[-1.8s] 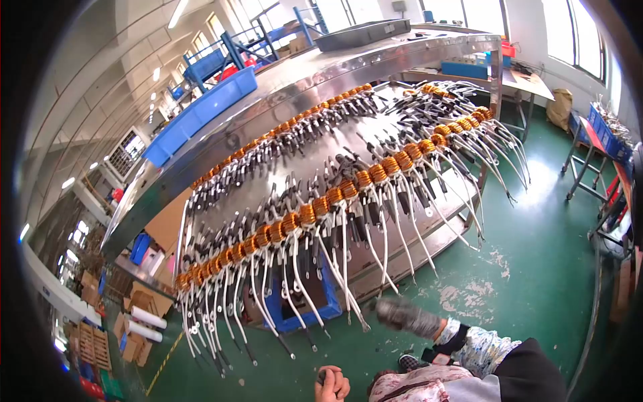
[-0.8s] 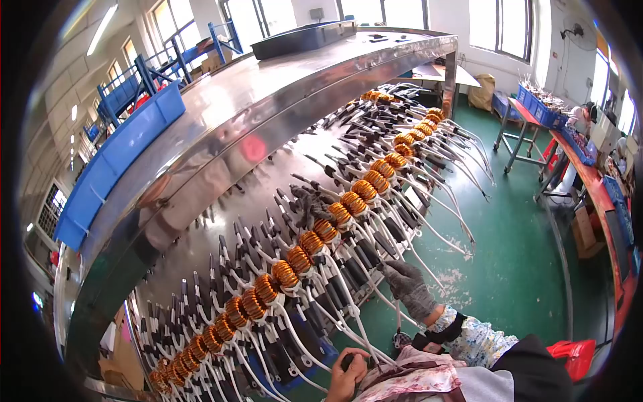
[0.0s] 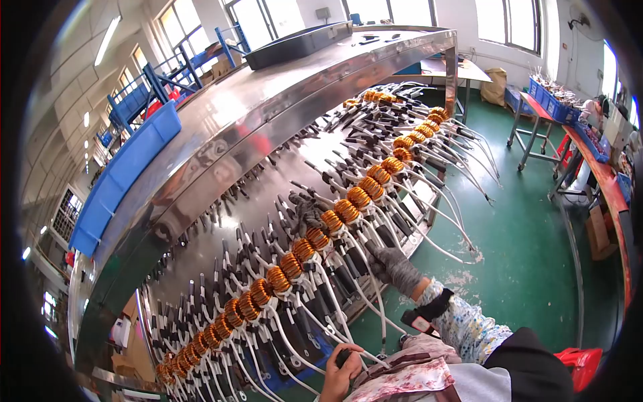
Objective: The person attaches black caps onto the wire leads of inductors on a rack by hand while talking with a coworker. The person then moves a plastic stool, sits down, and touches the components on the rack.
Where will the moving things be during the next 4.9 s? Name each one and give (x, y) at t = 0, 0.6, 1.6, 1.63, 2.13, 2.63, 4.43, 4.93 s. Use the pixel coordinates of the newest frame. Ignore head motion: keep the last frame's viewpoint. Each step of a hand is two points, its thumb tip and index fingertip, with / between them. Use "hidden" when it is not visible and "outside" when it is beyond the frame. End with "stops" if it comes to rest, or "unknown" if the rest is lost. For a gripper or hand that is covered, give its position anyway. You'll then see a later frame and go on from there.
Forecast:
bunch of small black caps: (343, 358) (380, 365) hidden hidden hidden hidden hidden hidden
left hand: (355, 353)/(360, 350) (393, 361)/(396, 365) (493, 379)/(486, 387) (494, 378)/(487, 386) (531, 333)/(526, 342) (560, 312)/(554, 316) unknown
right hand: (372, 245)/(369, 258) (393, 286)/(392, 272) outside outside outside (549, 361)/(546, 362) unknown

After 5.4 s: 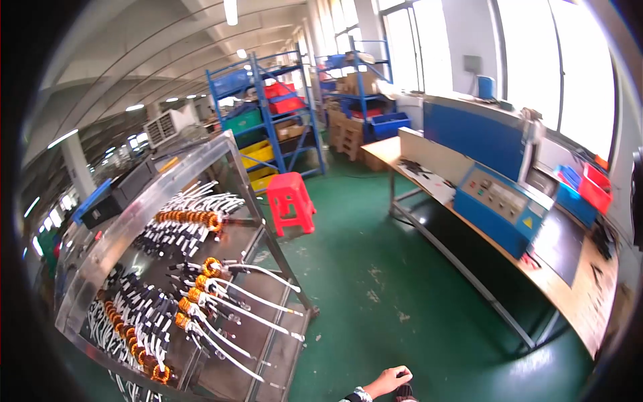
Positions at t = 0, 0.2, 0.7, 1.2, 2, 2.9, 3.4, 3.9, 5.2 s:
red plastic stool: (291, 201) (291, 201) (291, 201) (291, 201) (291, 201) (287, 199) (292, 196) (299, 190) hidden
bunch of small black caps: hidden hidden hidden (326, 222) (274, 198) hidden hidden hidden hidden

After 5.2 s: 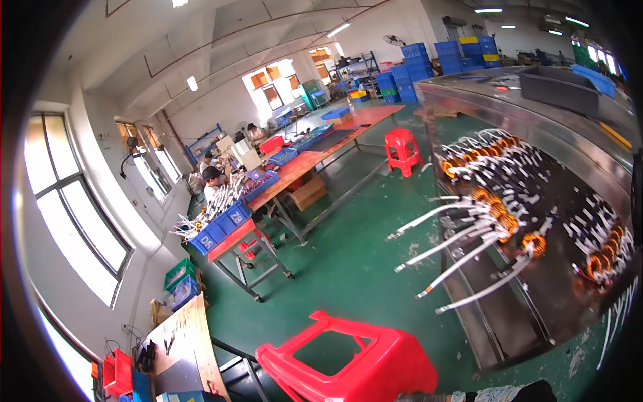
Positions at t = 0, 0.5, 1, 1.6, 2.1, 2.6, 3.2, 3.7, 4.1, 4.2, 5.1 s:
red plastic stool: hidden hidden (303, 259) (337, 201) (387, 177) (410, 157) (444, 146) (476, 163) (486, 174) (487, 177) (484, 180)

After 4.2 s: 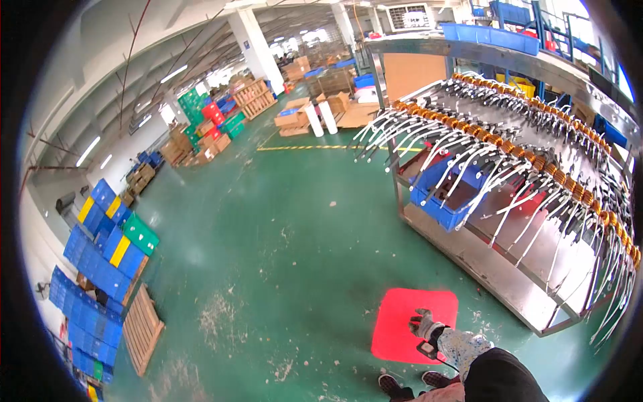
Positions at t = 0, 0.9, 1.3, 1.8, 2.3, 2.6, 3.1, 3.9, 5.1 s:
left hand: (371, 384)/(370, 383) (402, 353)/(403, 350) (459, 348)/(457, 343) (503, 340)/(500, 335) (483, 309)/(485, 310) (497, 286)/(504, 289) (490, 290)/(491, 294) (478, 269)/(472, 274) (461, 275)/(464, 279)
right hand: (416, 307)/(412, 311) (424, 373)/(425, 373) (473, 373)/(474, 373) (495, 366)/(494, 366) (490, 348)/(488, 350) (471, 348)/(468, 351) (486, 311)/(490, 309) (480, 270)/(485, 268) (546, 220)/(540, 217)

